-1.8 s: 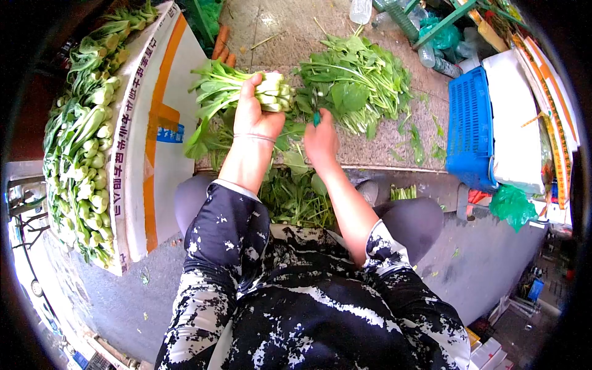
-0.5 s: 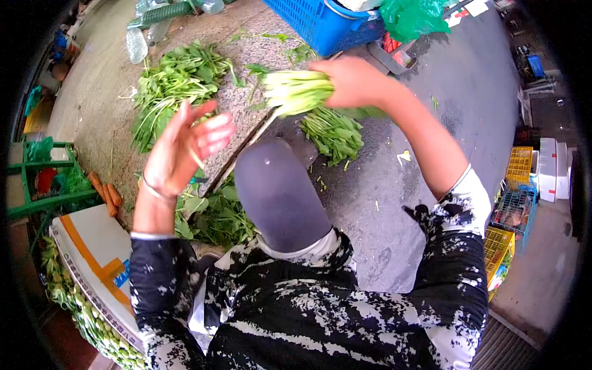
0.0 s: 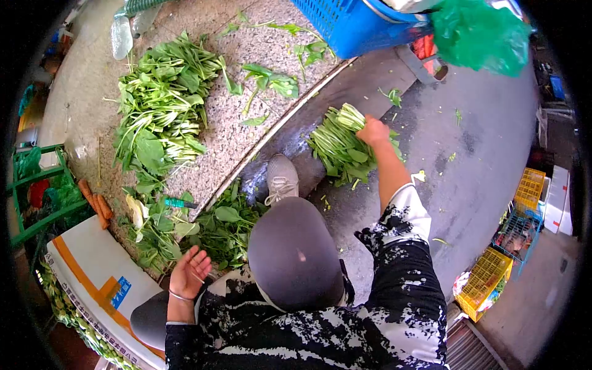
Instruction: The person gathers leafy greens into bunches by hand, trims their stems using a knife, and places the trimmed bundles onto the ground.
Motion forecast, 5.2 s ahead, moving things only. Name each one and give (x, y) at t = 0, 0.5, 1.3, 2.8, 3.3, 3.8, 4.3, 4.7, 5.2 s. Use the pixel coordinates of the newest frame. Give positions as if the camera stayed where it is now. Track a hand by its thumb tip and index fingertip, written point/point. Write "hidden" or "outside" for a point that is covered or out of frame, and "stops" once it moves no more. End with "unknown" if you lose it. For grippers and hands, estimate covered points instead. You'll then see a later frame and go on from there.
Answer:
bunch of leafy greens: (366, 132) (341, 125) stops
bunch of leafy greens: hidden hidden (134, 132) (99, 226) (103, 232) (104, 244) (97, 266) (125, 248) (114, 245)
left hand: (187, 251)/(196, 248) (178, 234)/(189, 229) (125, 223)/(131, 213) (100, 227)/(100, 213) (109, 234)/(105, 217) (100, 235)/(100, 233) (94, 258)/(93, 254) (125, 241)/(131, 237) (116, 240)/(119, 238)
right hand: (360, 133)/(367, 120) (342, 129)/(361, 106) (150, 121)/(153, 111) (101, 200)/(112, 193) (110, 224)/(116, 220) (104, 177)/(104, 176) (162, 215)/(165, 204) (157, 217)/(163, 216) (140, 132)/(143, 126)

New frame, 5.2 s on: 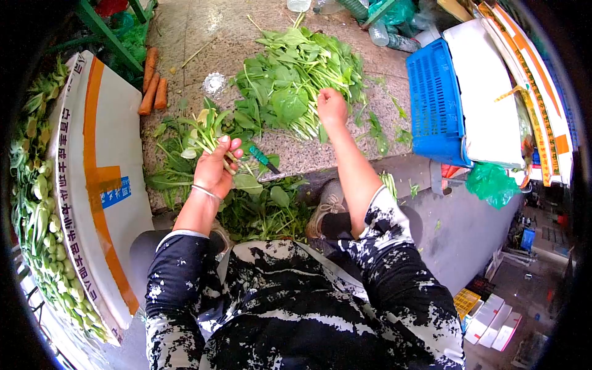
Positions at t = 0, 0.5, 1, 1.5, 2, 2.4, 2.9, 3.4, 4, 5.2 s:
bunch of leafy greens: (213, 139) (213, 139) (228, 133) (221, 125) (211, 137) (243, 126) (208, 139) (225, 130) (232, 137) (235, 144)
left hand: (225, 138)/(229, 139) (228, 134)/(234, 135) (251, 142)/(253, 146) (248, 138)/(246, 133) (246, 145)/(243, 137) (259, 137)/(268, 143) (237, 145)/(238, 132) (258, 150)/(260, 132) (245, 138)/(248, 134) (256, 153)/(255, 147)
right hand: (323, 91)/(326, 89) (335, 71)/(333, 77) (248, 163)/(254, 157) (326, 109)/(330, 96) (351, 85)/(350, 94) (267, 145)/(276, 148) (316, 147)/(296, 138) (312, 136)/(300, 131) (313, 106)/(323, 97) (309, 130)/(304, 129)

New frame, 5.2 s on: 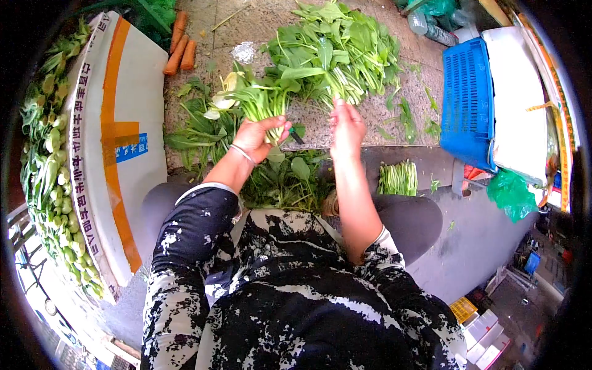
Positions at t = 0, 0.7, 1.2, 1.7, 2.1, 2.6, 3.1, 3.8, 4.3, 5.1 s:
bunch of leafy greens: (262, 106) (228, 89) (237, 98) (242, 98) (230, 93) (226, 97) (229, 95) (230, 92) (240, 94) (240, 92)
left hand: (282, 117)/(282, 112) (246, 104)/(247, 99) (257, 111)/(255, 109) (264, 111)/(264, 102) (256, 108)/(251, 98) (253, 110)/(246, 98) (255, 109)/(250, 99) (252, 103)/(255, 101) (272, 105)/(271, 107) (267, 102)/(268, 102)
right hand: (340, 102)/(335, 100) (301, 96)/(308, 97) (297, 89)/(300, 90) (275, 116)/(276, 117) (323, 52)/(328, 53) (307, 80)/(316, 91) (298, 85)/(299, 87) (337, 79)/(345, 77) (270, 126)/(274, 120) (333, 89)/(342, 84)

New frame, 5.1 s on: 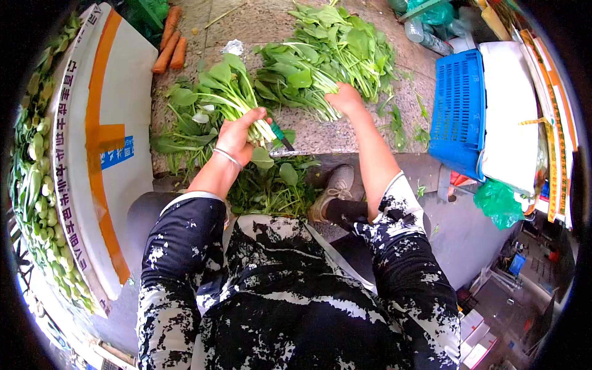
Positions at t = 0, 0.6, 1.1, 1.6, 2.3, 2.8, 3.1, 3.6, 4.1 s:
bunch of leafy greens: (233, 97) (248, 91) (257, 109) (261, 118) (262, 112) (261, 113) (267, 107) (265, 119) (247, 112)
left hand: (261, 109)/(262, 110) (284, 113)/(281, 112) (278, 129)/(284, 128) (273, 127)/(286, 122) (282, 134)/(285, 129) (284, 138)/(286, 131) (294, 144)/(280, 130) (277, 132)/(286, 129) (249, 122)/(263, 119)
right hand: (326, 96)/(336, 91) (316, 107)/(316, 105) (289, 144)/(293, 135) (331, 138)/(327, 127) (297, 128)/(295, 122) (289, 126)/(289, 129) (269, 125)/(277, 122) (266, 115)/(272, 118) (301, 129)/(304, 135)

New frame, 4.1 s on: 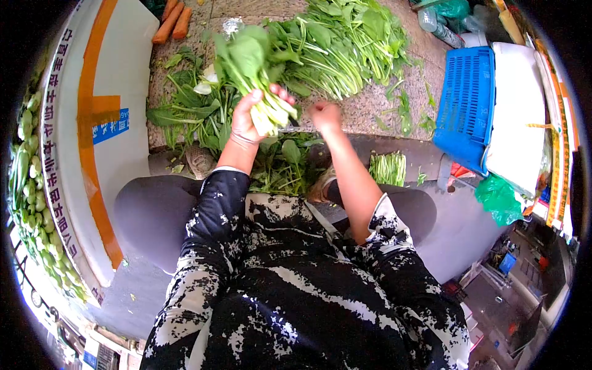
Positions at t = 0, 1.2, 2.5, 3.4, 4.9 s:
green-handled knife: (293, 120) (394, 143) (421, 216) (413, 235) (393, 230)
bunch of leafy greens: (257, 81) (291, 63) (385, 160) (361, 186) (343, 189)
left hand: (258, 92)/(274, 90) (272, 35)/(316, 23) (401, 131)/(437, 112) (420, 167)/(433, 145) (412, 183)/(416, 171)
right hand: (309, 105)/(312, 112) (390, 146)/(386, 133) (414, 198)/(472, 188) (408, 232)/(485, 235) (409, 232)/(423, 247)

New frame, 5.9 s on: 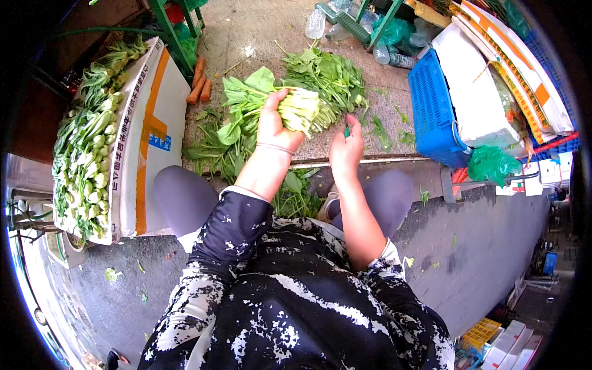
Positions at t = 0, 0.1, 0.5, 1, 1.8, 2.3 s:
green-handled knife: (347, 131) (342, 134) (295, 146) stops
bunch of leafy greens: (273, 106) (274, 107) (260, 103) (252, 108) (317, 155) (432, 190)
left hand: (284, 88)/(292, 86) (284, 91)/(292, 90) (268, 98)/(281, 91) (277, 119)/(285, 116) (285, 126)/(310, 167) (314, 146)/(318, 156)
right hand: (340, 128)/(349, 116) (334, 133)/(343, 124) (311, 122)/(312, 125) (310, 109)/(316, 92) (312, 162)/(314, 160) (429, 186)/(432, 185)

